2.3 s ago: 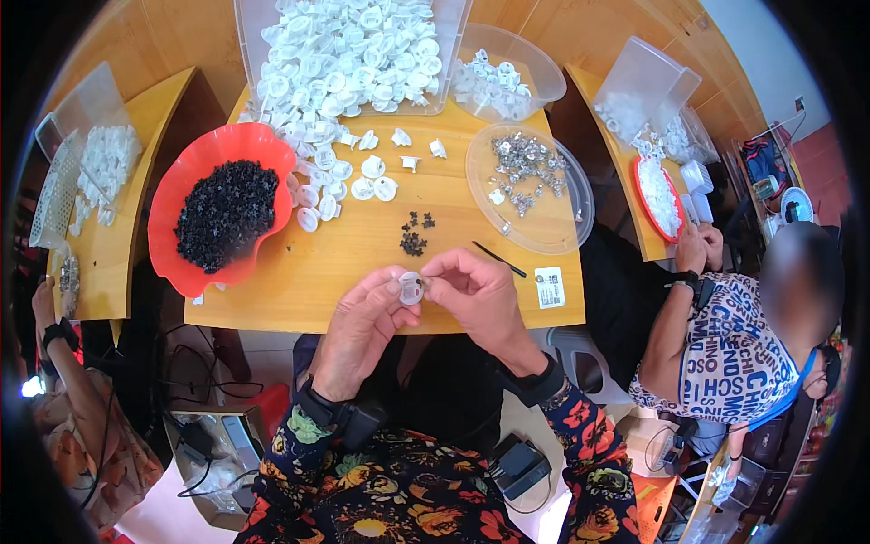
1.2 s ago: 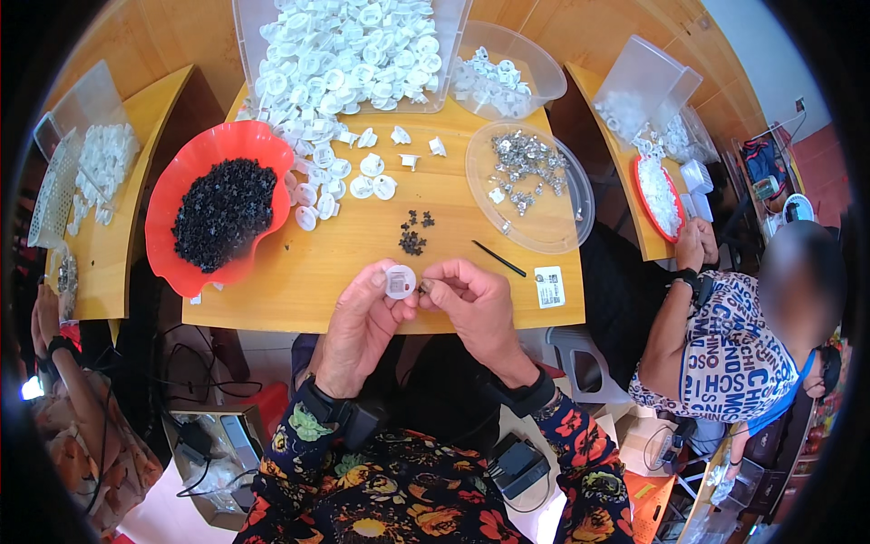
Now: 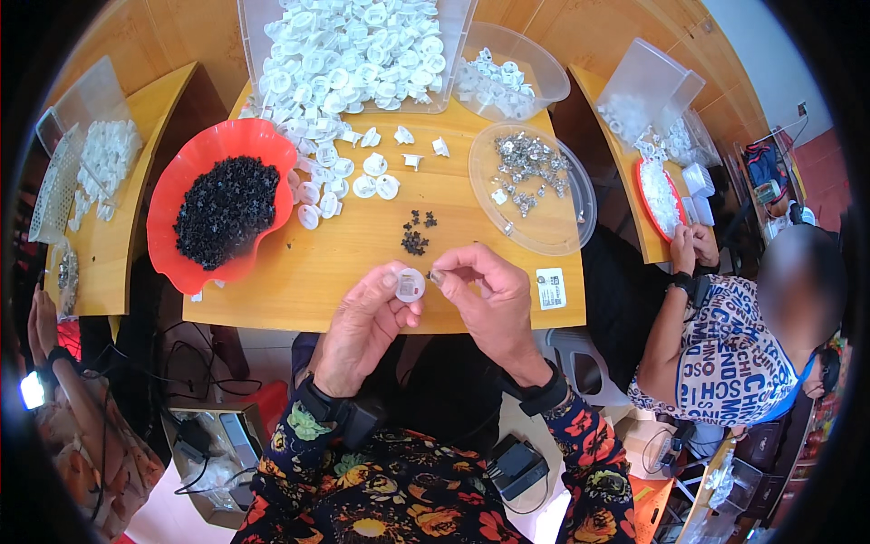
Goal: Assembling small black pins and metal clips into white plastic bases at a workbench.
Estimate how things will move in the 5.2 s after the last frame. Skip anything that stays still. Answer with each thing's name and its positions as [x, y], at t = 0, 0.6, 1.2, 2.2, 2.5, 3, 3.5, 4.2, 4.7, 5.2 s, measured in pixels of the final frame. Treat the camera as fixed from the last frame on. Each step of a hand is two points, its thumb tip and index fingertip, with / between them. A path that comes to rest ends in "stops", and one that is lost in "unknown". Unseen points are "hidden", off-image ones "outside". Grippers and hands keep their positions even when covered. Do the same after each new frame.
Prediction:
white round plastic base: [409, 284] [416, 290] [414, 291] [415, 289] [424, 292] [427, 297] [427, 302] [423, 295] stops
small black pin: [434, 275] [412, 280] [417, 281] [418, 284] [425, 287] [427, 293] [428, 299] [423, 291] hidden hidden
left hand: [385, 275]/[410, 271] [392, 279]/[422, 277] [395, 277]/[423, 279] [396, 275]/[424, 281] [402, 279]/[430, 282] [413, 285]/[432, 288] [416, 291]/[433, 299] [411, 287]/[433, 283] [420, 284]/[435, 273] [414, 274]/[424, 259]
right hand: [444, 275]/[442, 266] [432, 286]/[428, 280] [432, 285]/[430, 277] [439, 298]/[433, 271] [429, 304]/[427, 277] [429, 309]/[430, 279] [428, 314]/[434, 286] [430, 289]/[434, 275] [431, 283]/[431, 269] [437, 282]/[432, 279]

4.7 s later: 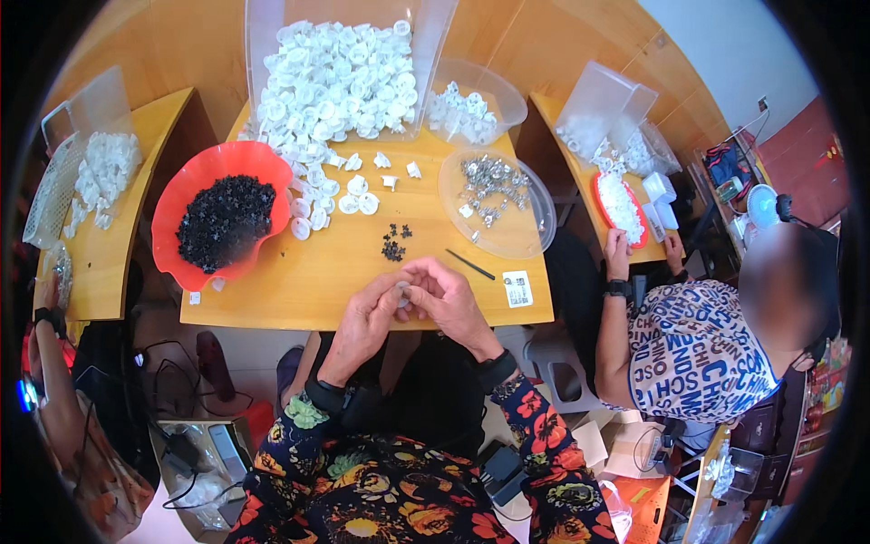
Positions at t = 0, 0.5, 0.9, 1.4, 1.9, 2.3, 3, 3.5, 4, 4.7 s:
white round plastic base: [402, 294] [403, 298] [515, 85] hidden hidden hidden hidden hidden hidden hidden
white round plastic base: [413, 170] [413, 170] [413, 170] [420, 179] [407, 279] [418, 291] stops
small metal clip: hidden hidden hidden hidden hidden [437, 278] [428, 286] stops
right hand: [407, 289]/[406, 277] [412, 288]/[408, 286] [513, 104]/[509, 106] [430, 191]/[421, 174] [410, 290]/[405, 247] [436, 278]/[427, 277] [430, 288]/[428, 286] [428, 292]/[431, 293] stops

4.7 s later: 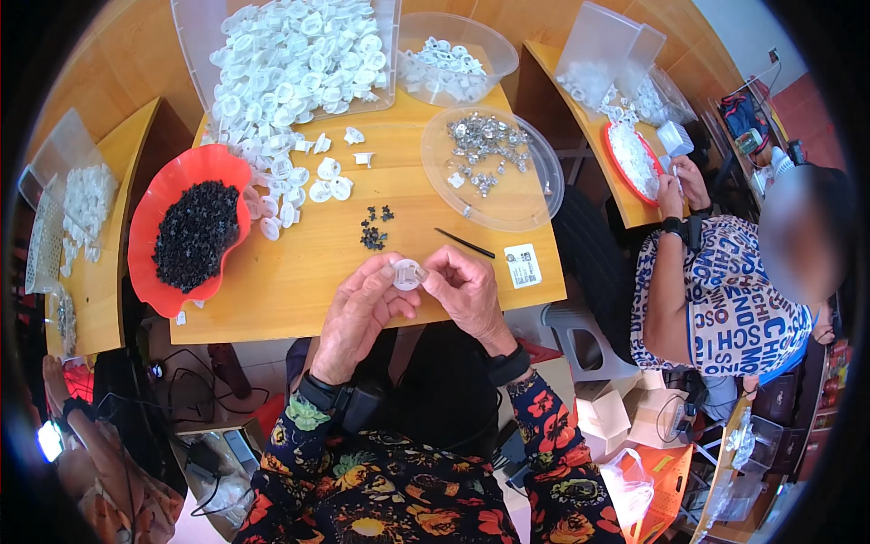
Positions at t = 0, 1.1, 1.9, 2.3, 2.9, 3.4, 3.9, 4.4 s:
small metal clip: [421, 275] hidden [403, 271] [404, 274] [409, 275] [420, 277] [430, 279] [421, 280]
right hand: [420, 274]/[429, 278] [473, 219]/[473, 212] [418, 274]/[419, 267] [415, 275]/[418, 271] [414, 280]/[416, 276] [406, 279]/[415, 275] [426, 278]/[426, 273] [417, 281]/[417, 269]

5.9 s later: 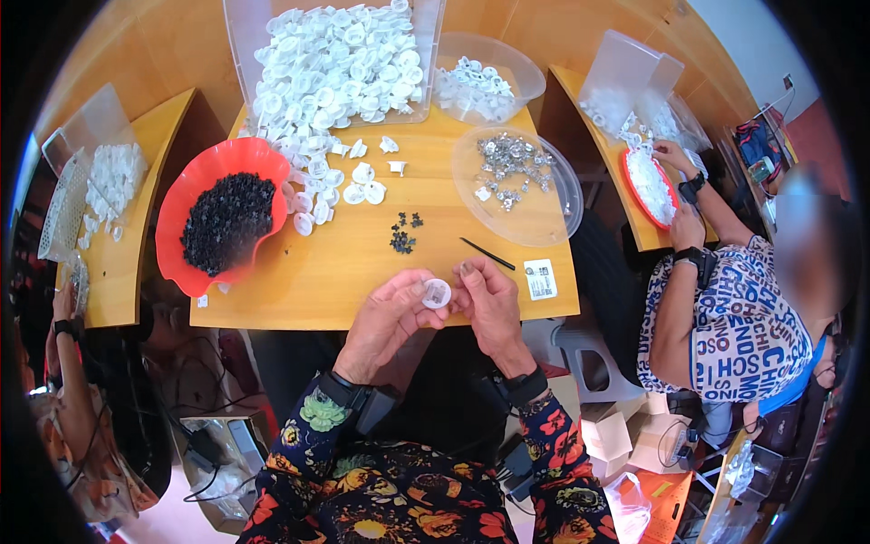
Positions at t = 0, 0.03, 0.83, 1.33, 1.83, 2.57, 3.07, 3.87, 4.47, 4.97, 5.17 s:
white round plastic base: [435, 294] [436, 294] [440, 294] [414, 289] [418, 291] [433, 320] [432, 318] [430, 314] [428, 288] stops
small metal clip: [465, 268] [467, 268] [446, 287] [415, 289] [419, 291] [433, 318] [432, 317] [430, 313] hidden hidden hidden
small black pin: hidden hidden hidden hidden hidden [400, 262] [422, 276] [428, 277] stops
left hand: [417, 282]/[435, 279] [417, 283]/[436, 281] [421, 282]/[442, 284] [397, 283]/[418, 277] [399, 284]/[419, 279] [417, 311]/[438, 307] [417, 311]/[438, 308] [415, 309]/[438, 309] [410, 281]/[432, 277] stops
right hand: [465, 266]/[455, 273] [464, 267]/[456, 272] [452, 281]/[450, 285] [444, 252]/[444, 252] [430, 251]/[424, 244] [422, 261]/[414, 254] [441, 261]/[441, 258] [430, 281]/[429, 276] [440, 283]/[438, 278] stops

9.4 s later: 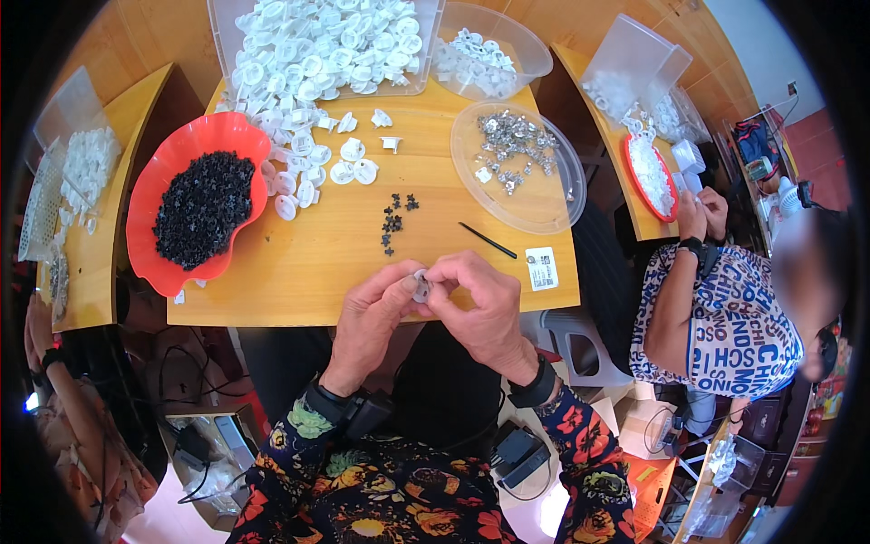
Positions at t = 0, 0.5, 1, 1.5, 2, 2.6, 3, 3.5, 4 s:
right hand: [437, 282]/[438, 274] [437, 281]/[436, 274] [439, 279]/[438, 270] [434, 299]/[430, 271] [429, 302]/[429, 274] [425, 301]/[428, 276] [425, 298]/[433, 275] [430, 297]/[437, 279] [432, 282]/[436, 277]

